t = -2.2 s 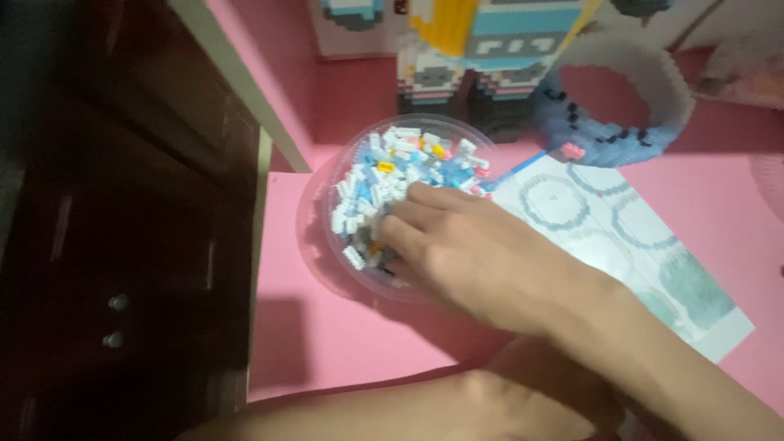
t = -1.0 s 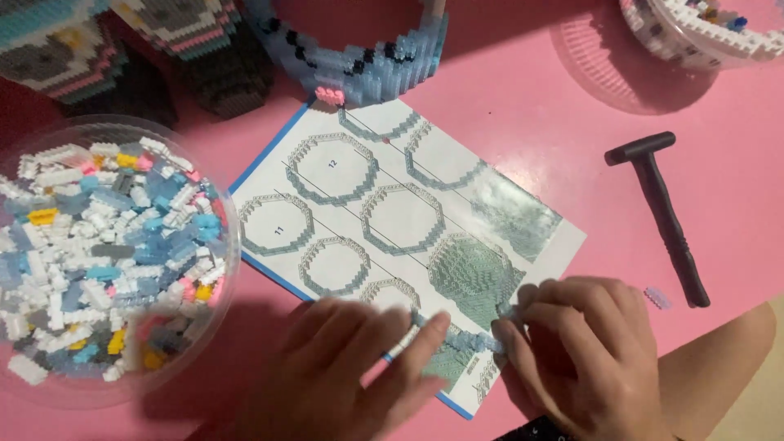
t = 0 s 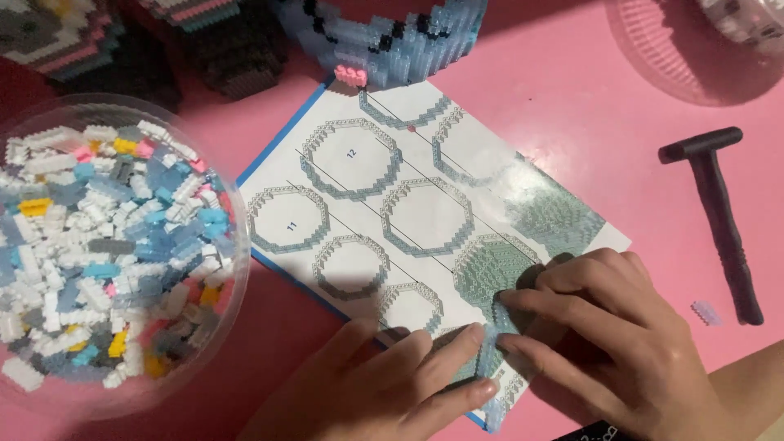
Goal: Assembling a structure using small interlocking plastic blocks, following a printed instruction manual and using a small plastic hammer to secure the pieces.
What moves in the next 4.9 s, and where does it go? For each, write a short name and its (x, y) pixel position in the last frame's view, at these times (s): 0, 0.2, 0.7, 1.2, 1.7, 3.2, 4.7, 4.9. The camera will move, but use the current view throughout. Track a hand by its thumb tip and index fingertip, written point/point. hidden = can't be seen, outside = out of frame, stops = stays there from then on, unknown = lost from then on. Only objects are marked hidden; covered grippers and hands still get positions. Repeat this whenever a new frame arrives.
left hand: (444, 408)/(485, 375) (452, 404)/(485, 373) (440, 382)/(489, 366) (452, 371)/(501, 360) (448, 376)/(492, 368) (441, 376)/(489, 372) (453, 407)/(478, 376) (451, 415)/(486, 379)
right hand: (509, 363)/(509, 308) (514, 360)/(503, 307) (513, 355)/(520, 316) (498, 348)/(509, 311) (495, 356)/(506, 317) (491, 356)/(503, 316) (517, 352)/(506, 313) (520, 354)/(506, 317)

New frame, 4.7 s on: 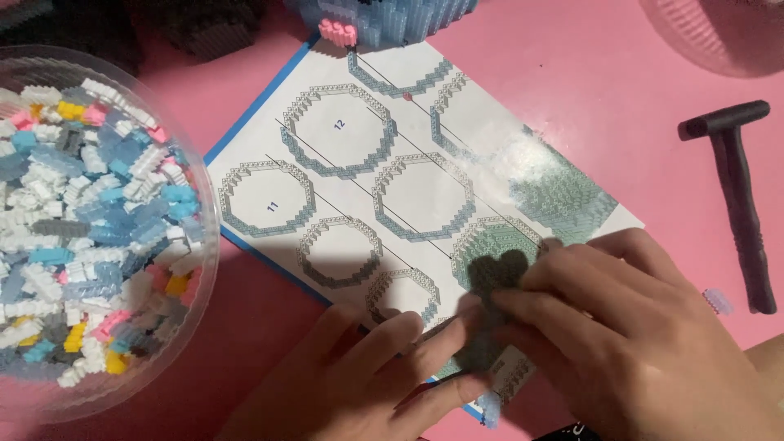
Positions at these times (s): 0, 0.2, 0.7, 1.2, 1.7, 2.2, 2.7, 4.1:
translucent blue block strip: (483, 355) (486, 355) (481, 363) (490, 362) (492, 371) (485, 400) (475, 401) (477, 386)
small translucent pale blue block: (717, 301) (717, 301) (717, 301) (717, 301) (717, 301) (693, 299) hidden (500, 321)
left hand: (450, 399)/(479, 368) (448, 408)/(488, 372) (444, 407)/(484, 371) outside/(493, 370) (447, 392)/(495, 368) outside/(508, 344) (460, 371)/(493, 350) (475, 368)/(487, 338)
right hand: (520, 341)/(510, 300) (524, 343)/(510, 304) (482, 398)/(489, 328) (514, 363)/(519, 300) (514, 393)/(530, 307) (701, 322)/(716, 314) (499, 400)/(541, 320) (497, 356)/(505, 314)

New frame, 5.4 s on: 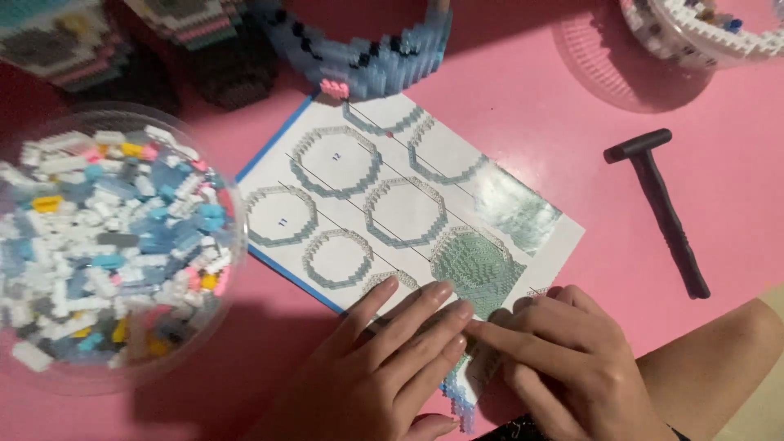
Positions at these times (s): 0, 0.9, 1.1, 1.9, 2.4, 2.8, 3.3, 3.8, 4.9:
translucent blue block strip: (457, 380) (457, 355) (453, 343) (416, 355) (420, 407) (418, 405) (422, 410) (424, 419) (420, 389)
small translucent pale blue block: hidden hidden hidden hidden (435, 397) (447, 365) (467, 382) hidden (507, 342)
left hand: (456, 415)/(459, 336) (454, 419)/(460, 318) (452, 396)/(447, 320) (401, 364)/(424, 351) (415, 424)/(415, 430) (414, 429)/(413, 417) (425, 424)/(428, 409) (432, 414)/(430, 403) (413, 414)/(441, 321)
right hand: (510, 371)/(469, 333) (464, 401)/(477, 396) (465, 389)/(494, 372) (430, 397)/(440, 372) (462, 361)/(453, 363) (471, 355)/(457, 343) (481, 376)/(476, 376) (495, 396)/(489, 404) (521, 374)/(510, 321)

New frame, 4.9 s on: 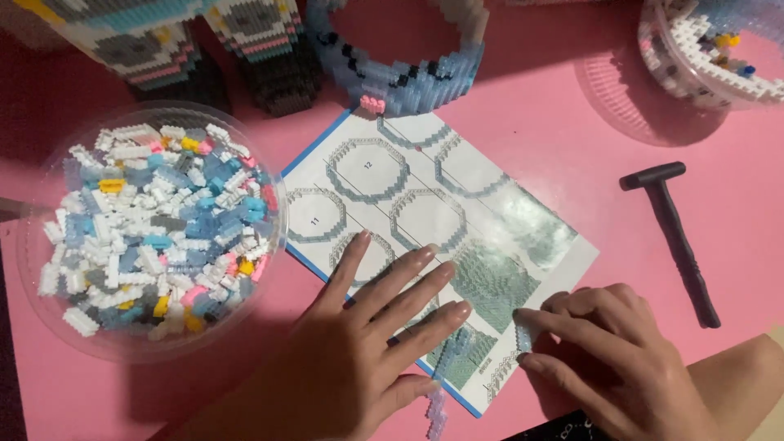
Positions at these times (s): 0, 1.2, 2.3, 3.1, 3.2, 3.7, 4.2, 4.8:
translucent blue block strip: (443, 374) (447, 353) (451, 357) (449, 359) (448, 363) (451, 373) (450, 369) (457, 371)
small translucent pale blue block: (523, 337) (481, 333) (479, 320) hidden hidden hidden hidden (487, 313)
left hand: (435, 397)/(464, 313) (452, 388)/(463, 294) (451, 387)/(466, 307) (465, 387)/(468, 307) (461, 391)/(464, 308) (454, 403)/(467, 316) (458, 401)/(465, 318) (446, 381)/(452, 321)
right hand: (535, 373)/(525, 323) (479, 367)/(485, 323) (483, 351)/(485, 314) (481, 351)/(484, 319) (495, 357)/(485, 322) (482, 377)/(476, 328) (482, 354)/(481, 314) (493, 348)/(502, 302)

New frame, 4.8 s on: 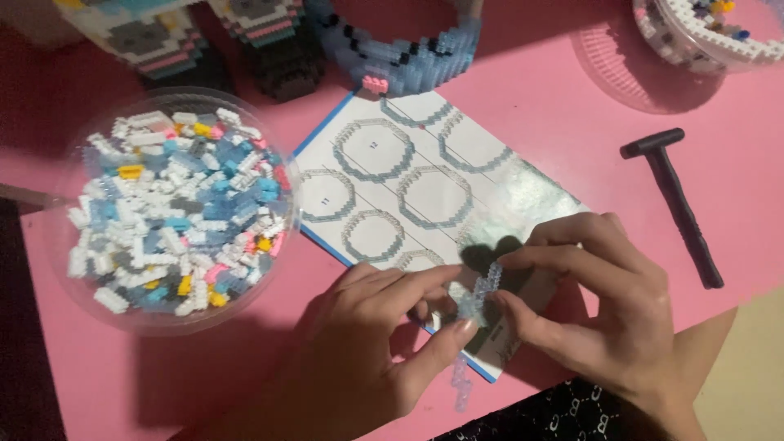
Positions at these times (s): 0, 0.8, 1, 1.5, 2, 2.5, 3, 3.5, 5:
translucent blue block strip: (467, 331) (451, 302) (450, 302) (450, 321) (451, 357) (505, 319) (500, 287) (505, 287) (571, 343)
left hand: (458, 337)/(460, 282) (438, 321)/(451, 297) (448, 329)/(461, 311) (467, 355)/(467, 349) (473, 389)/(475, 374) (454, 347)/(431, 262) (458, 327)/(464, 261) (465, 328)/(465, 263) (461, 289)/(451, 264)
right hand: (500, 310)/(508, 264) (501, 340)/(494, 317) (515, 328)/(504, 327) (525, 337)/(513, 340) (527, 377)/(523, 380) (577, 326)/(569, 332) (558, 294)/(554, 262) (515, 314)/(518, 298) (658, 330)/(684, 281)

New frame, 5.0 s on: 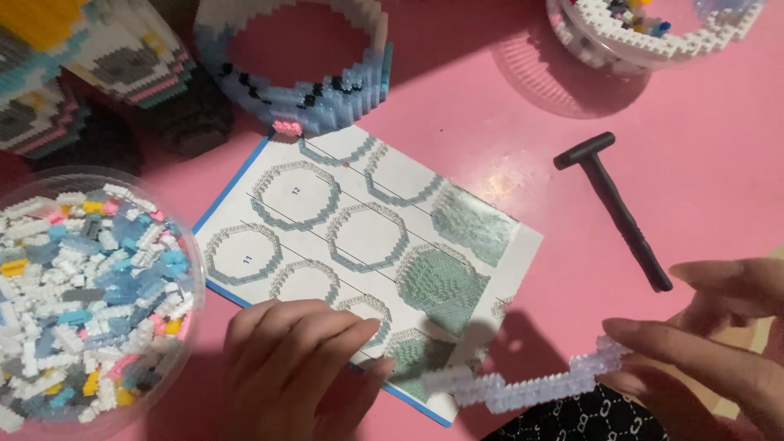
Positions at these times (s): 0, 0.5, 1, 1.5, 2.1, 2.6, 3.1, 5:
translucent blue block strip: (529, 391) (503, 356) (455, 338) (452, 331) (453, 336) (449, 338) (439, 340) hidden
left hand: (391, 357)/(377, 331) (388, 358)/(380, 327) (392, 375)/(400, 324) (416, 377)/(418, 323) (404, 372)/(407, 334) (376, 333)/(396, 320) (454, 364)/(474, 352) unknown
right hand: (619, 368)/(636, 315) (569, 338)/(582, 314) (496, 332)/(502, 306) (495, 349)/(491, 331) (491, 352)/(493, 342) (494, 341)/(493, 328) (487, 334)/(478, 323) outside/(767, 9)

